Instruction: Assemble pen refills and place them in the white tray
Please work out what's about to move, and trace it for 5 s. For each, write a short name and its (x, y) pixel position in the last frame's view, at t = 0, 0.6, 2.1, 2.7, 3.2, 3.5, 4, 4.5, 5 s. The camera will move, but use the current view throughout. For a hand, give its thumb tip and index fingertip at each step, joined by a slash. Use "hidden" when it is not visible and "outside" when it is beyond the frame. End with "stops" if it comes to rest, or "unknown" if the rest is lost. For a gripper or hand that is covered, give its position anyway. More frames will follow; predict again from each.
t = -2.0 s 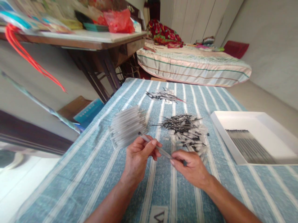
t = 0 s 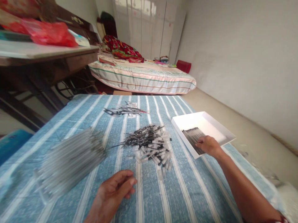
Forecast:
translucent pen barrel: hidden hidden hidden hidden hidden (106, 174) (115, 176) (121, 178) (124, 182)
left hand: (136, 177)/(135, 176) (136, 180)/(135, 178) (97, 176)/(96, 178) (96, 176)/(96, 177) (100, 177)/(98, 180) (106, 179)/(107, 182) (115, 180)/(117, 182) (123, 182)/(128, 183) (126, 184)/(129, 190)
right hand: (198, 144)/(199, 147) (198, 146)/(200, 150) (156, 156)/(162, 163) (154, 158)/(154, 160) (155, 159)/(152, 160) (152, 164)/(151, 167) (150, 162)/(150, 162) (154, 154)/(154, 155) (155, 157)/(155, 159)

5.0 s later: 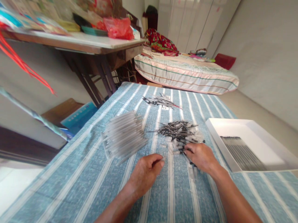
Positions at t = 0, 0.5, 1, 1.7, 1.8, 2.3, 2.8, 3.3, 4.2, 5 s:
translucent pen barrel: (161, 160) (161, 159) (161, 159) (162, 166) (162, 164) (158, 157) (162, 159) (167, 162) (168, 164) (168, 169)
thin black ink refill: hidden (187, 142) (175, 155) (175, 162) (172, 159) hidden hidden hidden hidden hidden
small black pen end plug: hidden hidden hidden hidden hidden hidden (180, 152) (175, 157) (173, 160) (174, 166)
left hand: (163, 163)/(164, 169) (162, 163)/(164, 168) (163, 163)/(165, 167) (166, 171)/(168, 177) (167, 168)/(169, 170) (162, 160)/(164, 158) (166, 164)/(169, 156) (171, 168)/(174, 159) (172, 169)/(173, 164) (171, 174)/(174, 173)
right hand: (187, 149)/(185, 151) (188, 146)/(186, 146) (184, 155)/(181, 159) (179, 170)/(173, 169) (181, 172)/(174, 166) (185, 155)/(184, 157) (181, 154)/(180, 156) (179, 157)/(178, 156) (177, 161)/(174, 160) (177, 168)/(176, 169)

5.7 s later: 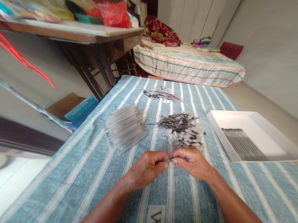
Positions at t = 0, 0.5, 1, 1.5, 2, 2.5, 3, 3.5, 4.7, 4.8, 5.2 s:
translucent pen barrel: (166, 160) (165, 161) (166, 161) (166, 161) (167, 158) (169, 155) (162, 149) (158, 150) stops
small black pen end plug: (171, 159) hidden hidden hidden hidden hidden (167, 141) (152, 133) (141, 134) stops
clear pen cap with black clip: hidden hidden hidden hidden hidden hidden hidden (186, 146) (181, 163) stops
left hand: (166, 165)/(170, 172) (167, 165)/(170, 169) (167, 166)/(171, 170) (167, 166)/(171, 171) (167, 161)/(170, 166) (168, 159)/(169, 162) (167, 155)/(162, 158) (162, 146)/(159, 150) (158, 143)/(154, 143) (158, 143)/(155, 143) (156, 142)/(156, 144)
right hand: (172, 161)/(175, 165) (172, 158)/(177, 166) (171, 159)/(176, 166) (171, 159)/(176, 166) (170, 156)/(176, 163) (174, 152)/(181, 161) (194, 147)/(196, 149) (199, 162)/(191, 163) (175, 167)/(177, 167) (173, 167)/(176, 166) (171, 162)/(172, 164)

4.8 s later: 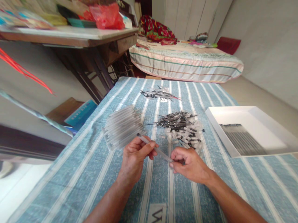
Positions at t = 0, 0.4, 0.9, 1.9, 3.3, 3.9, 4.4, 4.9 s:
translucent pen barrel: (156, 149) (156, 148) (158, 148) (233, 135) hidden hidden hidden hidden
translucent pen barrel: hidden hidden hidden hidden hidden (142, 136) (150, 140) (158, 145)
thin black ink refill: hidden hidden hidden hidden hidden hidden (173, 132) (172, 138)
left hand: (155, 143)/(153, 143) (153, 141)/(154, 144) (156, 142)/(157, 145) (169, 152)/(168, 151) (139, 139)/(139, 140) (139, 142)/(139, 147) (150, 142)/(152, 145) (157, 148)/(160, 149)
right hand: (172, 165)/(175, 165) (170, 161)/(171, 163) (168, 159)/(171, 164) (238, 137)/(236, 139) unknown

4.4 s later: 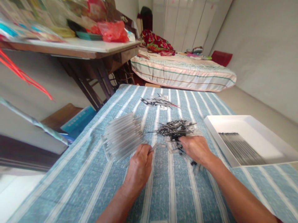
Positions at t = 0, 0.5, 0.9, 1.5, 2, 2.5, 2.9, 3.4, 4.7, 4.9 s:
translucent pen barrel: (152, 149) (161, 154) (159, 155) (163, 159) (162, 155) (168, 163) (176, 172) (178, 177) (183, 192) (184, 191)
thin black ink refill: (174, 141) (174, 147) (172, 148) (170, 153) hidden hidden hidden hidden hidden hidden
small black pen end plug: hidden hidden hidden hidden hidden (188, 161) (193, 170) (187, 172) (191, 188) (192, 191)
left hand: (152, 152)/(154, 154) (159, 158)/(162, 159) (159, 158)/(162, 159) (163, 163)/(165, 164) (163, 161)/(164, 155) (170, 169)/(174, 157) (177, 181)/(182, 168) (179, 186)/(185, 173) (182, 200)/(190, 202) (183, 200)/(190, 202)
right hand: (184, 142)/(184, 146) (186, 146)/(185, 150) (186, 147)/(185, 150) (180, 151)/(179, 153) (194, 154)/(192, 157) (193, 165)/(191, 169) (196, 171)/(192, 169) (191, 175)/(187, 171) (190, 190)/(197, 206) (192, 193)/(191, 193)

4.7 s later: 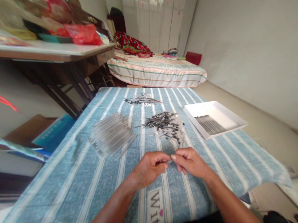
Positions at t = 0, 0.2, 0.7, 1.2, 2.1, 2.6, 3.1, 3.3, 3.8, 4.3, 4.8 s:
translucent pen barrel: (168, 162) (169, 161) (168, 160) (165, 160) (166, 157) (163, 155) (149, 144) (141, 144) (139, 140) (141, 140) (142, 141)
small black pen end plug: (174, 156) (174, 158) hidden hidden hidden hidden (151, 137) (135, 130) (125, 132) (122, 134) (123, 134)
clear pen cap with black clip: hidden hidden hidden hidden hidden hidden hidden hidden (167, 135) (165, 144) (167, 149)
left hand: (168, 166)/(174, 166) (168, 166)/(174, 166) (167, 165)/(172, 166) (165, 165)/(169, 164) (164, 159)/(165, 165) (158, 158)/(160, 161) (152, 146)/(149, 150) (143, 138)/(141, 142) (137, 135)/(137, 136) stops
right hand: (173, 158)/(180, 168) (174, 159)/(174, 161) (171, 157)/(176, 167) (170, 155)/(175, 163) (170, 151)/(177, 161) (166, 150)/(173, 158) (164, 142)/(169, 150) (167, 139)/(170, 143) (169, 136)/(170, 138) (163, 146)/(165, 148) (161, 150)/(161, 154)

